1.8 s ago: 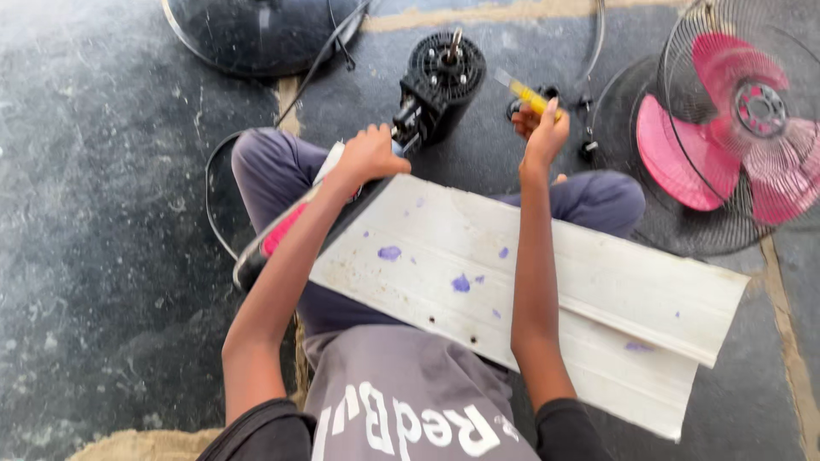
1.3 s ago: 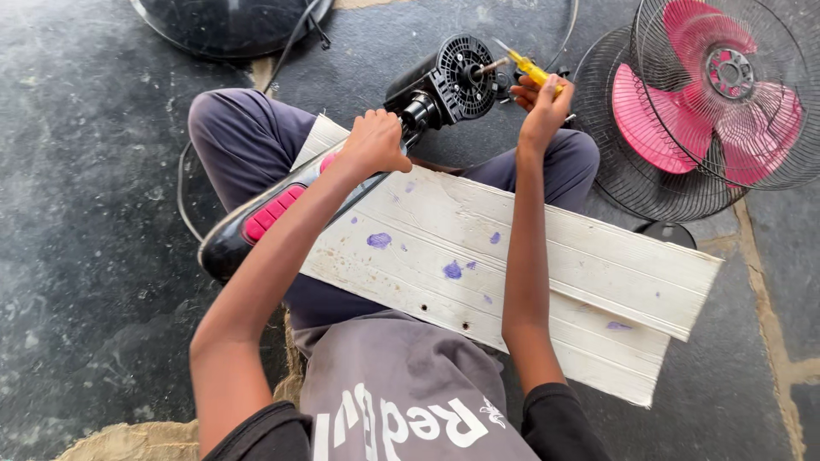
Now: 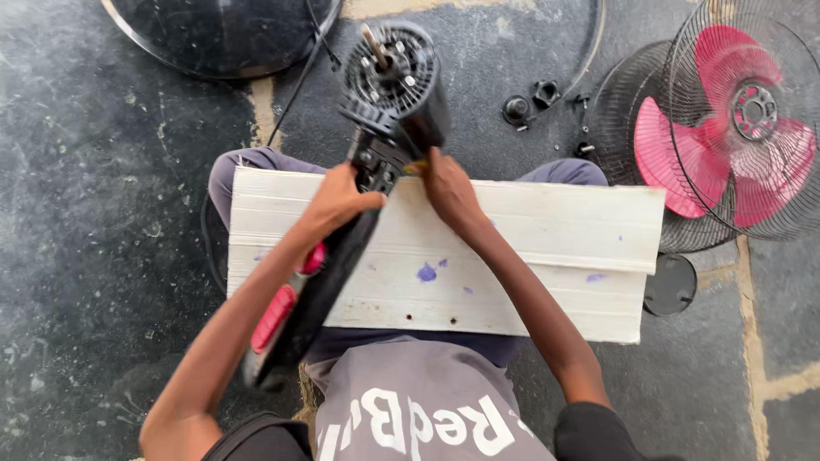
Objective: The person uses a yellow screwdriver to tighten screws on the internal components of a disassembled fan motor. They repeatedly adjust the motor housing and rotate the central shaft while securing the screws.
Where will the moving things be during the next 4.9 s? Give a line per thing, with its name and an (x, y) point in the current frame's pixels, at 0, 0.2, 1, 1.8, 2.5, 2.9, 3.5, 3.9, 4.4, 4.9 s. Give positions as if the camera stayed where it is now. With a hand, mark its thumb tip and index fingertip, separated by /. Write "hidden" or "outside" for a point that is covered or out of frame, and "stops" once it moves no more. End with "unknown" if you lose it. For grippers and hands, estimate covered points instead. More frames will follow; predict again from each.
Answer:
yellow screwdriver: (415, 166) (456, 177) (504, 40) (442, 76) (469, 70) (468, 71) (469, 80) (467, 89) (449, 89) (435, 81)
black fan motor with control column: (387, 109) (401, 121) (419, 132) (418, 125) (407, 103) (408, 106) (417, 106) (420, 112) (425, 106) (418, 116)
small silver screw: hidden (434, 109) (434, 109) (434, 109) hidden hidden (400, 98) (389, 61) (405, 47) (397, 58)
left hand: (380, 197)/(368, 178) (383, 207)/(369, 188) (383, 209)/(360, 188) (407, 140)/(394, 107) (414, 127)/(418, 126) (414, 130)/(421, 124) (405, 130)/(398, 126) (378, 78)/(385, 102) (395, 70)/(406, 86) (387, 80)/(397, 95)
right hand: (422, 169)/(428, 159) (467, 183)/(469, 154) (541, 35)/(530, 32) (473, 75)/(467, 69) (497, 76)/(493, 69) (498, 75)/(492, 69) (500, 81)/(496, 78) (499, 89)/(494, 89) (483, 83)/(479, 92) (467, 68)/(463, 82)

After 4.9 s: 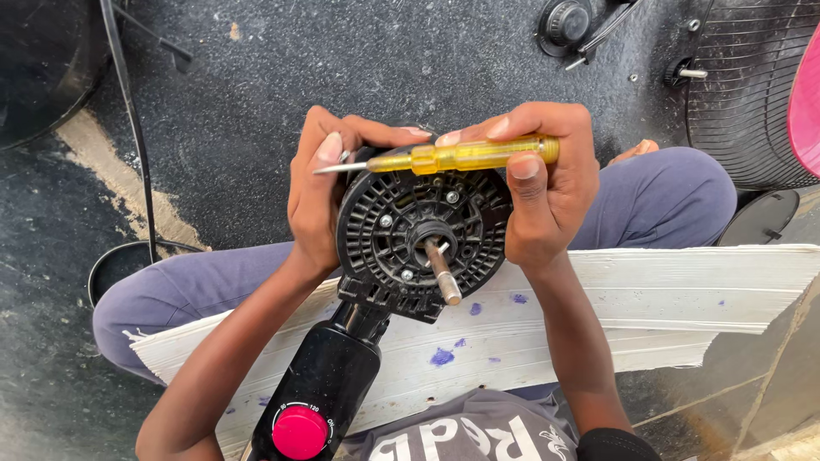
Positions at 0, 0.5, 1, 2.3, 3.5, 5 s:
yellow screwdriver: (442, 159) (438, 154) (428, 141) (589, 115) (488, 264) (523, 260)
black fan motor with control column: (413, 250) (414, 250) (415, 240) (424, 246) (383, 240) (426, 237)
small silver screw: (343, 156) (349, 146) (356, 137) hidden hidden hidden
left hand: (330, 137)/(360, 151) (333, 124)/(364, 147) (342, 117)/(391, 137) (322, 101)/(340, 102) (409, 331)/(317, 284) (379, 337)/(354, 320)
right hand: (524, 162)/(507, 133) (511, 152)/(506, 117) (520, 133)/(496, 119) (608, 97)/(595, 86) (452, 305)/(449, 231) (477, 303)/(450, 199)

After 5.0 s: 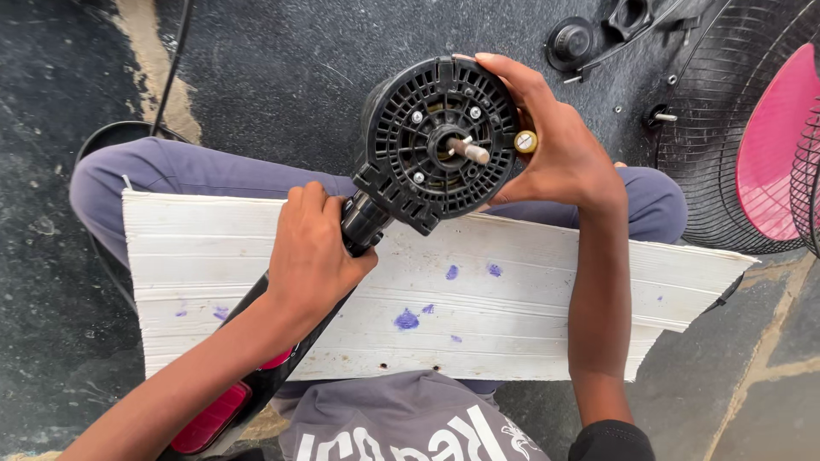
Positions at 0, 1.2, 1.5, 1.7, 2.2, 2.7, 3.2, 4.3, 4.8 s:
yellow screwdriver: (525, 142) (521, 150) (521, 135) (521, 139) (520, 143) (525, 148) (517, 150) (526, 138) (632, 177)
black fan motor with control column: (429, 160) (427, 159) (427, 163) (428, 165) (424, 164) (427, 162) (421, 162) (426, 154) (434, 142)
left hand: (362, 249)/(345, 220) (360, 246)/(344, 204) (361, 252)/(343, 203) (361, 251)/(341, 198) (356, 246)/(338, 197) (356, 290)/(293, 234) (308, 320)/(251, 265) (331, 159)/(363, 111) (404, 241)/(406, 209)
right hand: (471, 203)/(483, 59) (467, 192)/(465, 75) (477, 174)/(456, 79) (480, 186)/(459, 86) (480, 186)/(461, 85) (476, 187)/(466, 80) (470, 197)/(464, 86) (484, 198)/(467, 87) (531, 191)/(540, 168)

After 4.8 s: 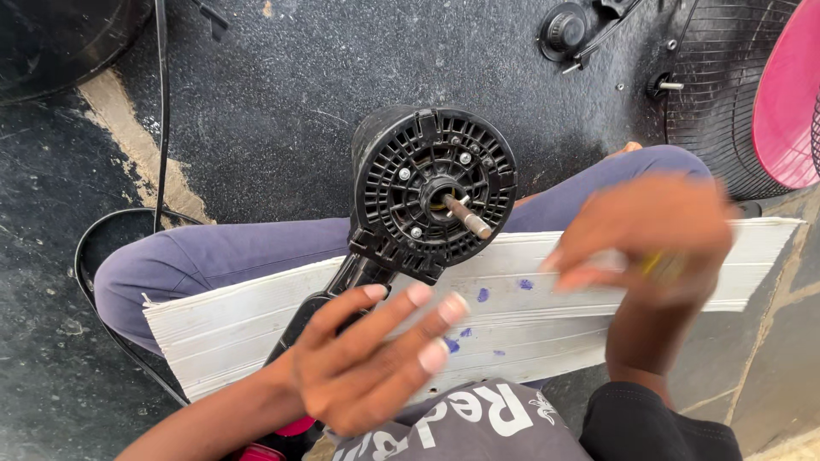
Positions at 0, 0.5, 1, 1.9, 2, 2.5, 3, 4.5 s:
yellow screwdriver: (659, 265) (560, 329) (618, 261) (572, 224) (571, 227) (565, 236) (603, 223) (617, 265)
black fan motor with control column: (425, 211) (425, 211) (425, 211) (439, 200) (437, 200) (437, 195) (440, 191) (436, 188)
small silver screw: hidden hidden (539, 250) (499, 226) (495, 224) (475, 211) (475, 202) (475, 202)
left hand: (424, 350)/(422, 336) (497, 400)/(533, 429) (368, 158)/(368, 93) (327, 140)/(385, 74) (323, 138)/(380, 75) (328, 131)/(381, 66) (336, 127)/(382, 62) (352, 139)/(391, 75)
right hand: (548, 279)/(554, 251) (510, 363)/(502, 353) (550, 252)/(549, 244) (501, 227)/(505, 203) (502, 227)/(506, 205) (502, 225)/(504, 200) (629, 250)/(587, 206) (636, 316)/(636, 260)

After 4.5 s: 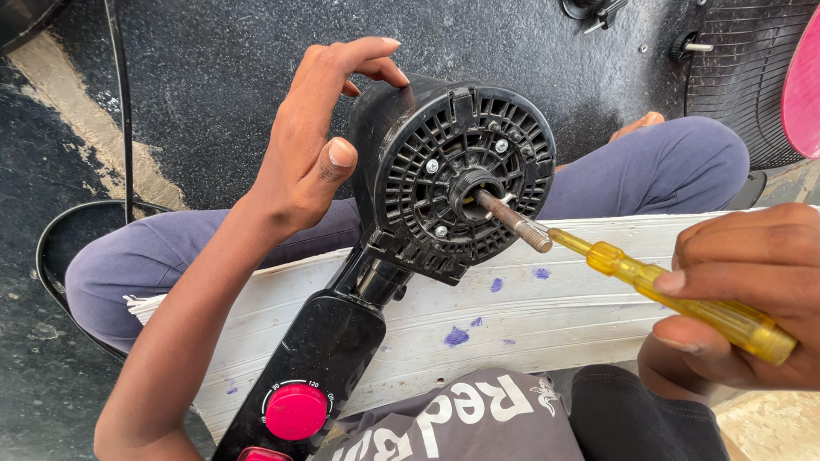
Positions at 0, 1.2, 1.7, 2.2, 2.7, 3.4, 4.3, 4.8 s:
yellow screwdriver: (647, 278) (626, 288) (606, 332) (579, 345) (604, 370) (591, 374) (571, 325) (542, 300)
black fan motor with control column: (446, 202) (353, 234) stops
left hand: (341, 156)/(388, 48) (421, 244)/(416, 192) (531, 330)/(531, 304) (557, 360)/(583, 343) (547, 369)/(602, 359) (529, 341)/(587, 345) (530, 330)/(553, 311) (517, 294)/(551, 292)
right hand: (663, 338)/(670, 275) (664, 325)/(657, 270) (585, 338)/(647, 317) (561, 339)/(657, 329) (596, 350)/(657, 355) (542, 330)/(630, 371) (544, 317)/(625, 334) (567, 316)/(622, 312)

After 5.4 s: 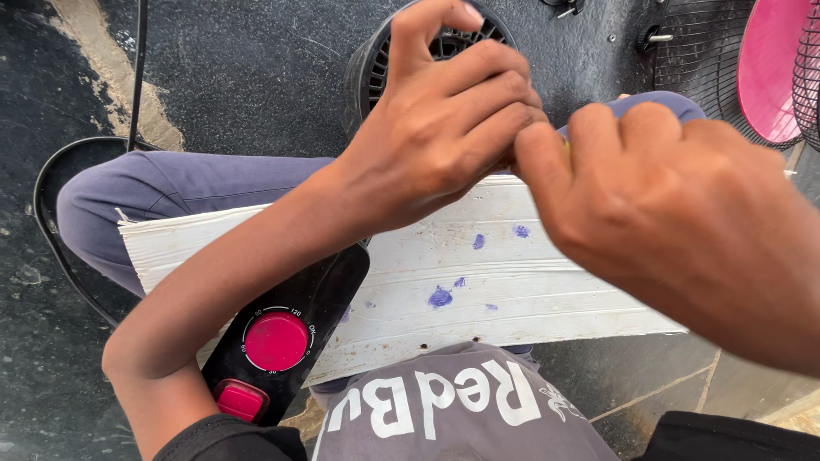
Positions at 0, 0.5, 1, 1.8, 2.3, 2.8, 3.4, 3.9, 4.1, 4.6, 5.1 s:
yellow screwdriver: (564, 145) (522, 141) hidden hidden (532, 138) (534, 145) (531, 144) (529, 144) (528, 144) (537, 147) (545, 150)
left hand: (507, 139)/(509, 124) (505, 151)/(520, 130) (501, 132)/(531, 124) (524, 134)/(536, 114) (519, 156)/(547, 118) (503, 131)/(549, 115) (510, 143)/(523, 135) (516, 138)/(551, 115) (508, 129)/(542, 98) (528, 138)/(543, 110) (532, 146)/(534, 122)
right hand: (590, 155)/(621, 168) (598, 163)/(616, 182) (608, 148)/(621, 169) (607, 141)/(632, 151) (588, 145)/(630, 140) (576, 163)/(616, 150) (636, 165)/(655, 184) (602, 153)/(613, 146) (608, 142)/(615, 123) (564, 161)/(610, 143) (612, 173)/(625, 156)

